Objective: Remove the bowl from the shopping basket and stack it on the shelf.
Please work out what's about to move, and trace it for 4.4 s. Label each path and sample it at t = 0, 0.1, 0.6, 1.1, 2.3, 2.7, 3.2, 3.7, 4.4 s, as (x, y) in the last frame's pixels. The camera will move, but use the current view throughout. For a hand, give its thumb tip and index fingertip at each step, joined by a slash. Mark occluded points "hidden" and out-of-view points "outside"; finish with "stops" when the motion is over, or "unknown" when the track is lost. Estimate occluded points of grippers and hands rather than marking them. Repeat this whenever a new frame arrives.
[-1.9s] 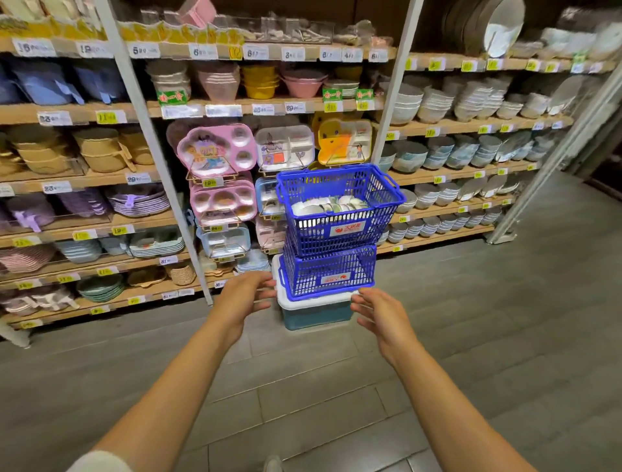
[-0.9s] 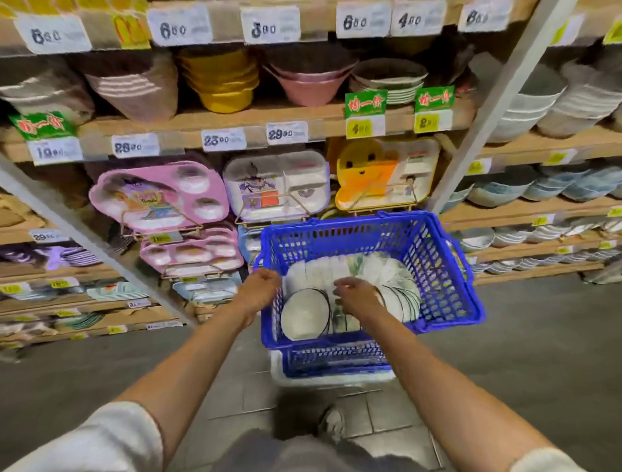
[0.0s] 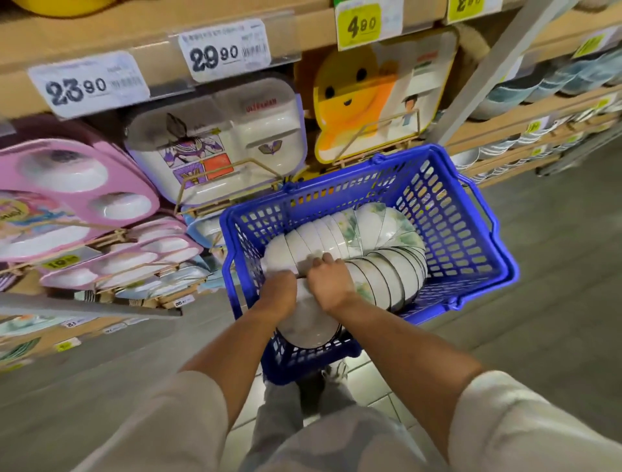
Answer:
white floral bowl with dark rim: (308, 319) (310, 319) (302, 297) (320, 245) outside outside outside outside outside
left hand: (284, 287)/(286, 278) (285, 283)/(288, 278) (276, 272)/(282, 258) (269, 221)/(261, 246) outside outside outside outside outside
right hand: (319, 271)/(313, 260) (322, 276)/(314, 264) (320, 265)/(308, 251) (355, 216)/(330, 181) outside outside outside outside outside

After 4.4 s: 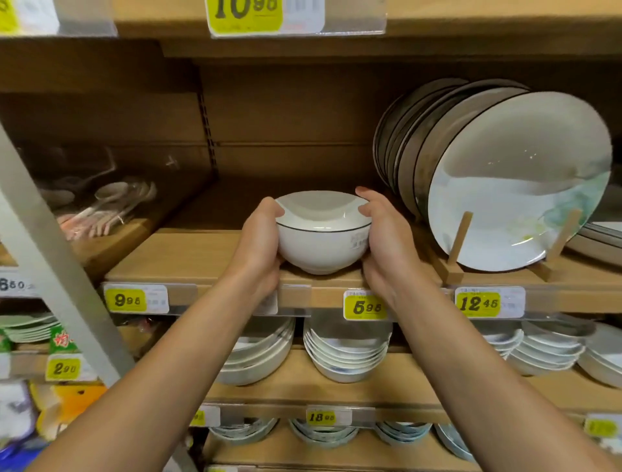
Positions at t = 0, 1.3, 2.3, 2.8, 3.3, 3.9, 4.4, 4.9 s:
white floral bowl with dark rim: (322, 232) (311, 215) (309, 215) (308, 206) (313, 191) (334, 177) (333, 170) (330, 166)
left hand: (283, 213)/(300, 205) (281, 192)/(290, 187) (279, 201)/(286, 203) (286, 207)/(269, 191) (287, 185)/(288, 178) (314, 169)/(318, 170) (313, 165)/(317, 167) (310, 161)/(317, 162)
right hand: (361, 209)/(353, 185) (342, 198)/(364, 183) (354, 197)/(353, 199) (345, 197)/(346, 196) (339, 181)/(350, 179) (363, 165)/(356, 175) (358, 160)/(353, 174) (353, 157)/(350, 171)

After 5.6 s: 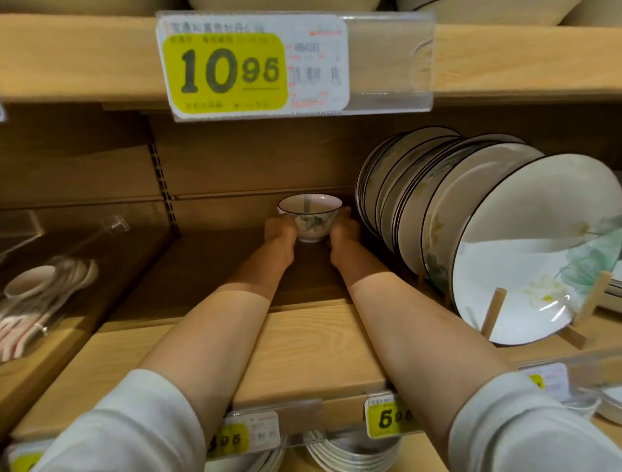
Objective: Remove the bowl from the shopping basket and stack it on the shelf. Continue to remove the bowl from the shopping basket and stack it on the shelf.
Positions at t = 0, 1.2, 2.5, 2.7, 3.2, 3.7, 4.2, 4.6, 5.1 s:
right hand: (343, 207)/(333, 221) outside outside outside outside outside outside unknown

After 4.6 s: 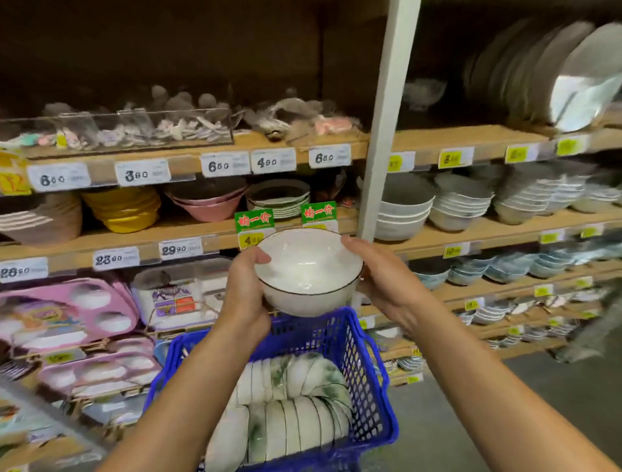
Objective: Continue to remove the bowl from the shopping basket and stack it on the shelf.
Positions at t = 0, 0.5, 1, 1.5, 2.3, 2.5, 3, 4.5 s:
white floral bowl with dark rim: (308, 272) (532, 228) (566, 135) (516, 102) (490, 89) (474, 88) (463, 49) (433, 73)
left hand: (267, 259)/(283, 245) (491, 207)/(493, 200) (543, 114)/(537, 112) (496, 84)/(497, 84) (461, 78)/(462, 84) (445, 69)/(452, 77) (452, 36)/(457, 37) (430, 70)/(419, 69)
right hand: (338, 240)/(324, 245) (571, 198)/(538, 198) (602, 118)/(580, 114) (539, 92)/(519, 89) (510, 64)/(475, 82) (482, 72)/(470, 88) (483, 19)/(477, 39) (439, 63)/(440, 64)

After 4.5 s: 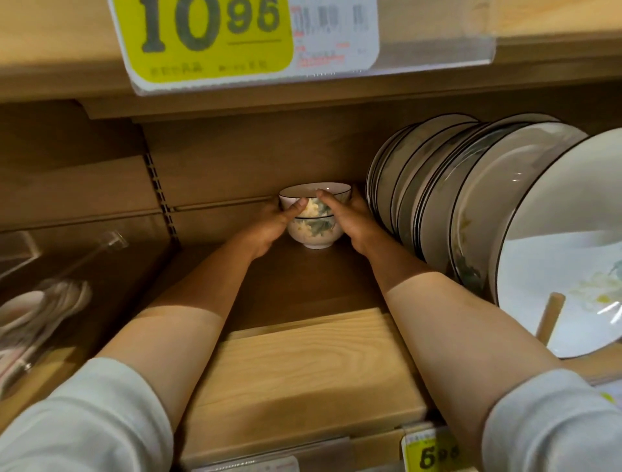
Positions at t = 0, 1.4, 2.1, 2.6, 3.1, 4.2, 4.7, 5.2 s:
left hand: (307, 199)/(300, 194) (296, 186)/(296, 197) (209, 279)/(244, 268) unknown
right hand: (315, 191)/(330, 186) (345, 185)/(351, 192) (393, 250)/(366, 247) unknown

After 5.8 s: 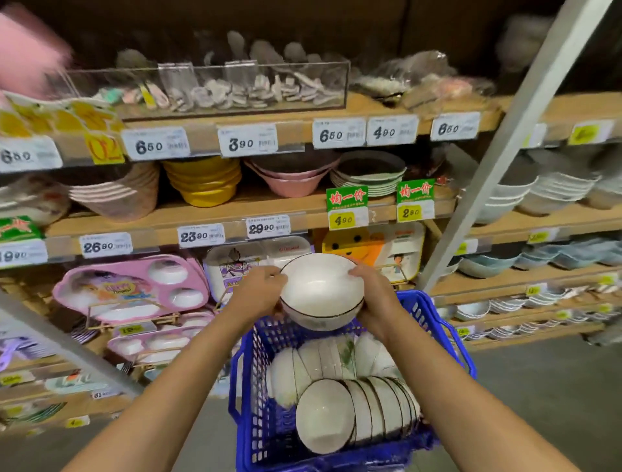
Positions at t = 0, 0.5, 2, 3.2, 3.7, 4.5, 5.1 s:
white floral bowl with dark rim: (322, 290) (416, 232) outside (562, 25) (543, 21) (519, 16) (514, 22)
left hand: (283, 278)/(292, 285) (390, 203)/(406, 192) outside outside/(570, 8) unknown
right hand: (349, 276)/(335, 258) (471, 219)/(456, 200) outside outside unknown

